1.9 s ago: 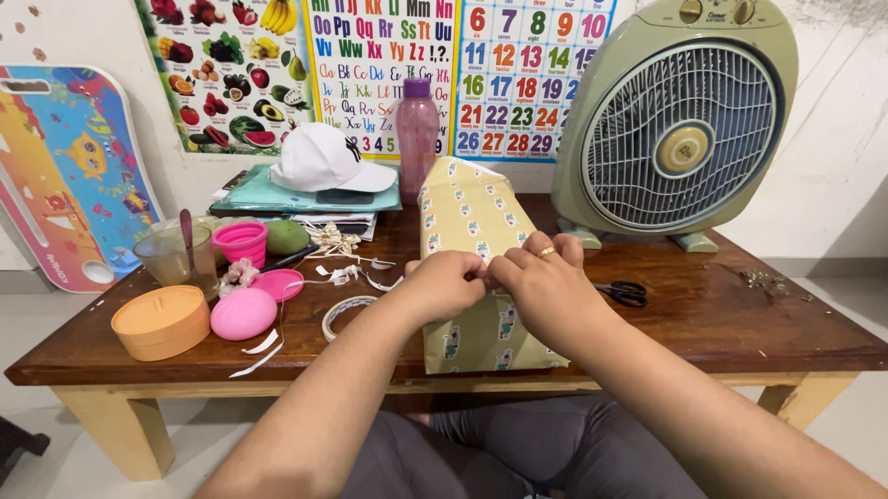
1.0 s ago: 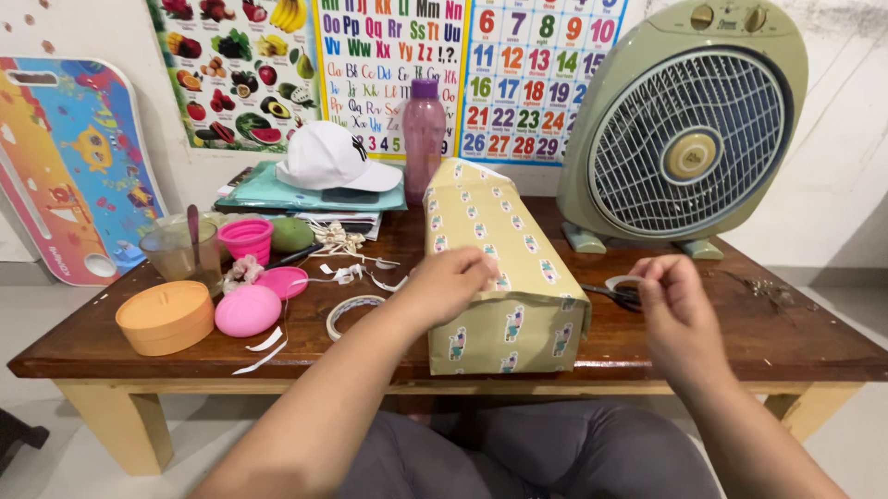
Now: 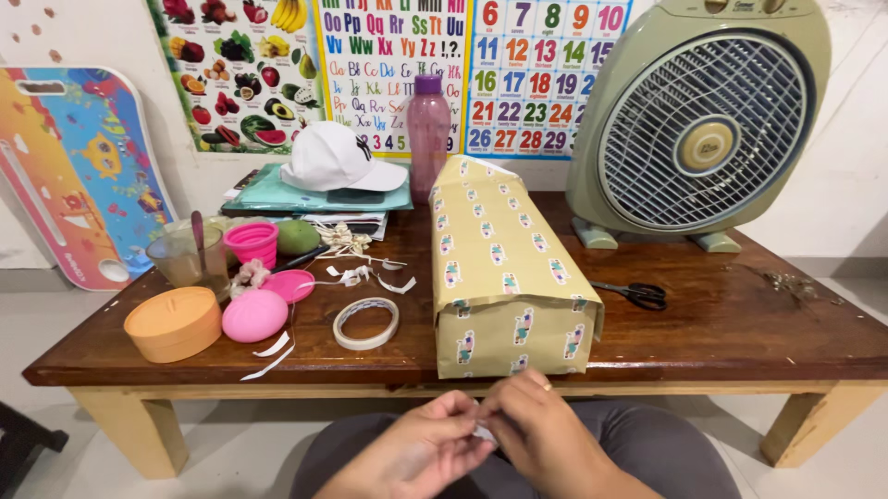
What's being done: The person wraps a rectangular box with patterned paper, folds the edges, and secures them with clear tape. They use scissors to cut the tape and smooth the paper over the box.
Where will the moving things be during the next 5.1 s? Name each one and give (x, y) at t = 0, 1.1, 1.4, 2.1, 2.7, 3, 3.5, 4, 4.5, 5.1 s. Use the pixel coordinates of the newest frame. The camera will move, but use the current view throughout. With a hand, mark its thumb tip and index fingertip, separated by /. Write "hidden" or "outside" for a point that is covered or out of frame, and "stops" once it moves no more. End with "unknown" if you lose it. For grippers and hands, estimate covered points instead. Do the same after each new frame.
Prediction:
box wrapped in yellow patterned paper: (505, 269) (484, 268) stops
white tape backing strip: hidden hidden hidden hidden hidden hidden hidden (607, 323) (598, 344) hidden
left hand: (474, 410)/(476, 407) (537, 308)/(539, 289) (544, 292)/(538, 290) (546, 288)/(542, 283) (545, 286)/(541, 282) (544, 288)/(540, 287) (545, 289)/(539, 284) (545, 291)/(543, 289) (547, 267)/(554, 269) (375, 282)/(375, 275)
right hand: (490, 428)/(488, 417) (580, 294)/(588, 285) (560, 318)/(559, 308) (558, 304)/(563, 297) (557, 302)/(563, 295) (559, 303)/(562, 297) (561, 306)/(560, 297) (623, 326)/(625, 326) (614, 346)/(618, 347) (554, 355)/(551, 346)

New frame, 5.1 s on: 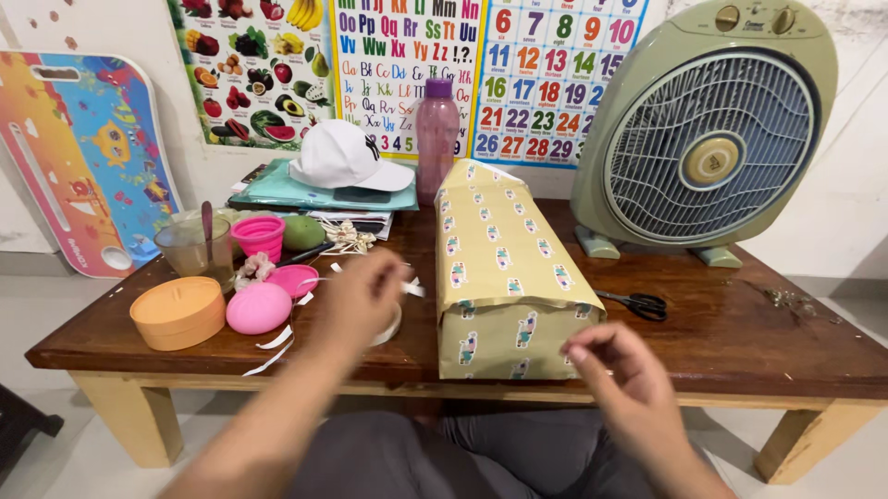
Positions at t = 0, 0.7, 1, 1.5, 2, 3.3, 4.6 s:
left hand: (399, 275)/(399, 268) (490, 318)/(491, 292) (487, 326)/(492, 319) (480, 330)/(489, 321) (497, 314)/(486, 307) (449, 316)/(443, 305) (439, 312)/(432, 309)
right hand: (574, 358)/(571, 348) (555, 315)/(554, 306) (550, 325)/(549, 318) (548, 325)/(545, 319) (548, 321)/(551, 311) (467, 309)/(481, 295) (452, 310)/(466, 290)

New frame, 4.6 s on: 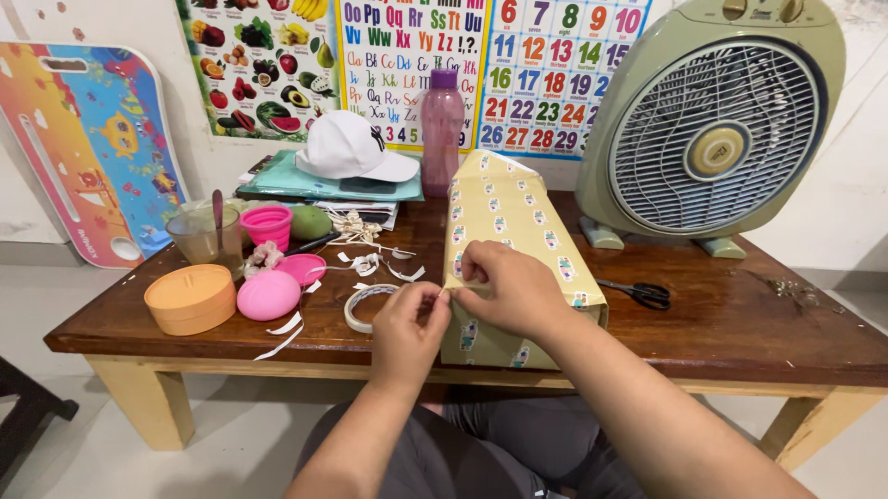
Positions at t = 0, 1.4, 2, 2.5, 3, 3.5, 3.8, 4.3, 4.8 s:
left hand: (445, 297)/(438, 294) (454, 292)/(442, 288) (494, 285)/(482, 274) (568, 291)/(558, 274) (595, 288)/(593, 272) (607, 291)/(609, 278) (607, 291)/(603, 282) stops
right hand: (457, 294)/(471, 275) (489, 291)/(494, 274) (518, 290)/(527, 276) (582, 291)/(579, 275) (605, 307)/(608, 296) (611, 301)/(613, 294) (613, 303)/(619, 295) (612, 296)/(606, 294) (614, 298)/(619, 289)

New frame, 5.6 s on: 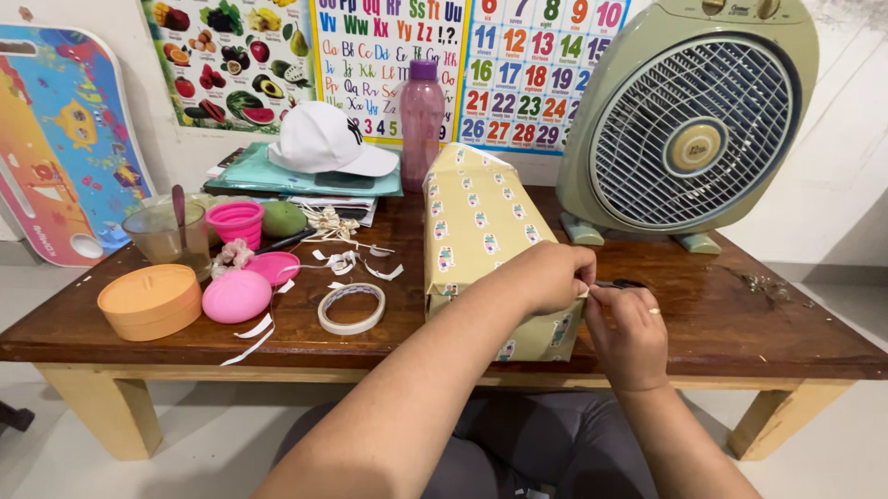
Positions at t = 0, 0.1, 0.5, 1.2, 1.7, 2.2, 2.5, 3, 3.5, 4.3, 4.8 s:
left hand: (584, 290)/(585, 281) (586, 291)/(586, 282) (587, 296)/(586, 282) (589, 290)/(587, 285) (590, 285)/(589, 287) (584, 295)/(589, 289) (584, 300)/(590, 293) (586, 290)/(594, 284) (573, 290)/(586, 288) (549, 257)/(559, 253) (577, 294)/(581, 284)
right hand: (589, 298)/(596, 291) (591, 298)/(598, 292) (594, 298)/(597, 292) (594, 302)/(598, 297) (595, 298)/(601, 293) (591, 302)/(596, 298) (586, 303)/(593, 304) (581, 319)/(585, 309) (572, 339)/(573, 329) (595, 292)/(597, 290) (591, 290)/(585, 291)

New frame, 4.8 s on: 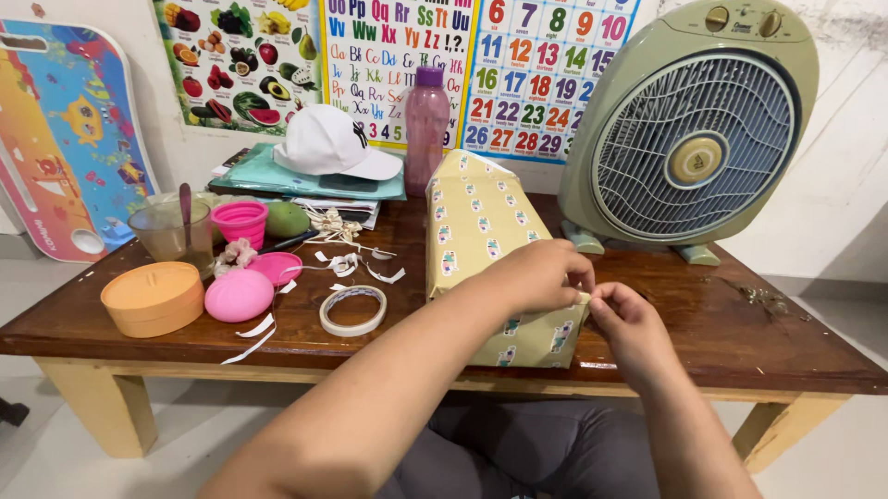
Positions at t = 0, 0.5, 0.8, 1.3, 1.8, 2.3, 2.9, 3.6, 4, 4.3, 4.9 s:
right hand: (593, 298)/(586, 299) (592, 314)/(586, 316) (583, 313)/(573, 308) (593, 317)/(592, 312) (590, 310)/(602, 302) (591, 307)/(599, 301) (595, 302)/(602, 301) (588, 305)/(594, 306) (584, 321)/(587, 317) (573, 341)/(576, 328) (584, 314)/(584, 311)

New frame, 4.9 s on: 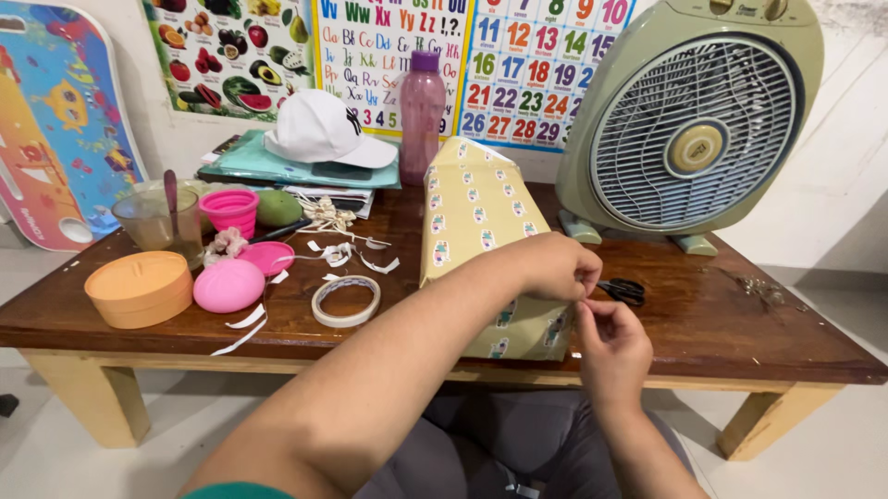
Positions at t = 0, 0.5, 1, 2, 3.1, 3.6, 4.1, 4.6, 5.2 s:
left hand: (578, 295)/(581, 292) (469, 254)/(469, 238) (472, 291)/(459, 278) (434, 290)/(426, 283) (418, 289)/(414, 282) (422, 289)/(416, 282) (421, 279)/(416, 277) (418, 279)/(413, 275) (434, 285)/(419, 277)
right hand: (582, 306)/(582, 304) (592, 318)/(593, 302) (530, 296)/(539, 283) (453, 291)/(451, 266) (431, 289)/(444, 275) (426, 284)/(441, 271) (442, 285)/(444, 277) (437, 285)/(447, 276) (465, 278)/(446, 270)

